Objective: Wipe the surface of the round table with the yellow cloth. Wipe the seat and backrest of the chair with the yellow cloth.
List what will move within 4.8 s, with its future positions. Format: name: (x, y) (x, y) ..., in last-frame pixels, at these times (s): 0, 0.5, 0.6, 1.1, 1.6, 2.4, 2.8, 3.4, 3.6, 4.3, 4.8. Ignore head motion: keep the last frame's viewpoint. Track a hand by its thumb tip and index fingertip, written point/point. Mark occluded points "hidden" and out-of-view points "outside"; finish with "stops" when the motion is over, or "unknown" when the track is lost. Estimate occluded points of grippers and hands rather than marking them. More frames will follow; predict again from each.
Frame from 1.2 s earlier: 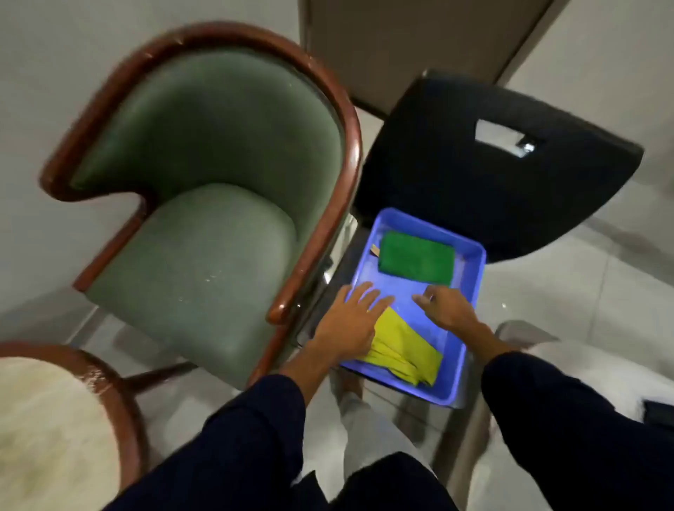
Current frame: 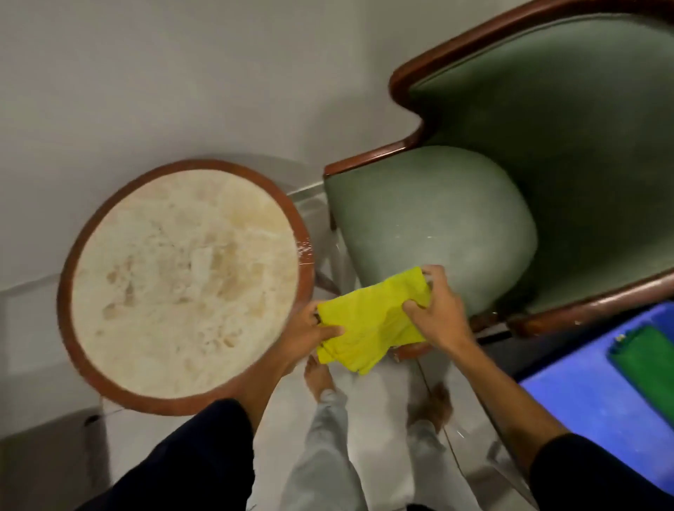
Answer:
yellow cloth: (373, 317) (295, 274) (295, 236) (258, 278) (256, 263) (418, 228) (422, 206) (397, 261) (488, 250) (399, 259) outside
left hand: (342, 331)/(334, 308) (221, 270)/(207, 256) (219, 268)/(202, 254) (205, 269)/(194, 255) (205, 261)/(208, 259) (384, 249)/(377, 240) (312, 226)/(296, 211) (307, 223)/(295, 211) (309, 223)/(295, 210) (412, 241)/(428, 218) outside
right hand: (404, 304)/(414, 275) (280, 257)/(310, 242) (278, 227)/(304, 212) (247, 294)/(239, 272) (248, 288)/(246, 257) (452, 214)/(463, 189) (408, 198)/(442, 199) (392, 265)/(390, 243) (480, 244)/(504, 241) (407, 270)/(418, 271) outside

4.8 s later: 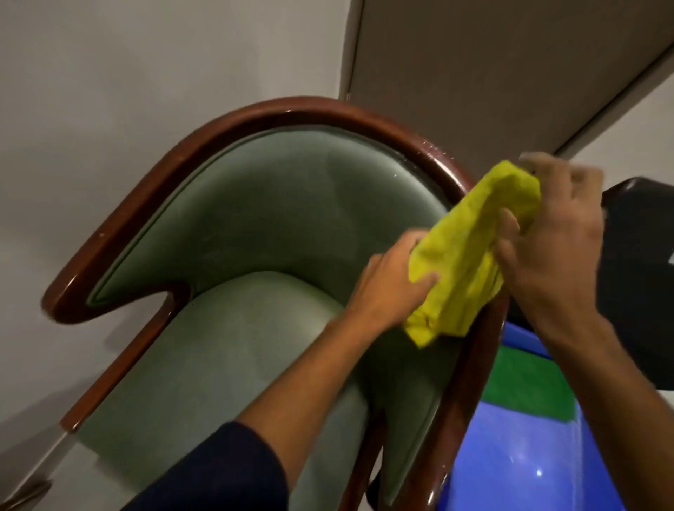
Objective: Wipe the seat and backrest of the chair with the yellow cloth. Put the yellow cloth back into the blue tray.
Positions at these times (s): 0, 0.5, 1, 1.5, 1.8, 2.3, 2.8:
yellow cloth: (469, 253) (402, 183) (346, 210) (384, 419) (403, 509) outside outside
left hand: (438, 277)/(431, 243) (236, 201)/(193, 143) (242, 207)/(192, 149) (349, 404)/(318, 372) outside outside outside/(541, 500)
right hand: (498, 221)/(522, 169) (393, 156)/(425, 121) (357, 236)/(337, 203) (369, 437)/(385, 416) (473, 481)/(394, 478) outside outside

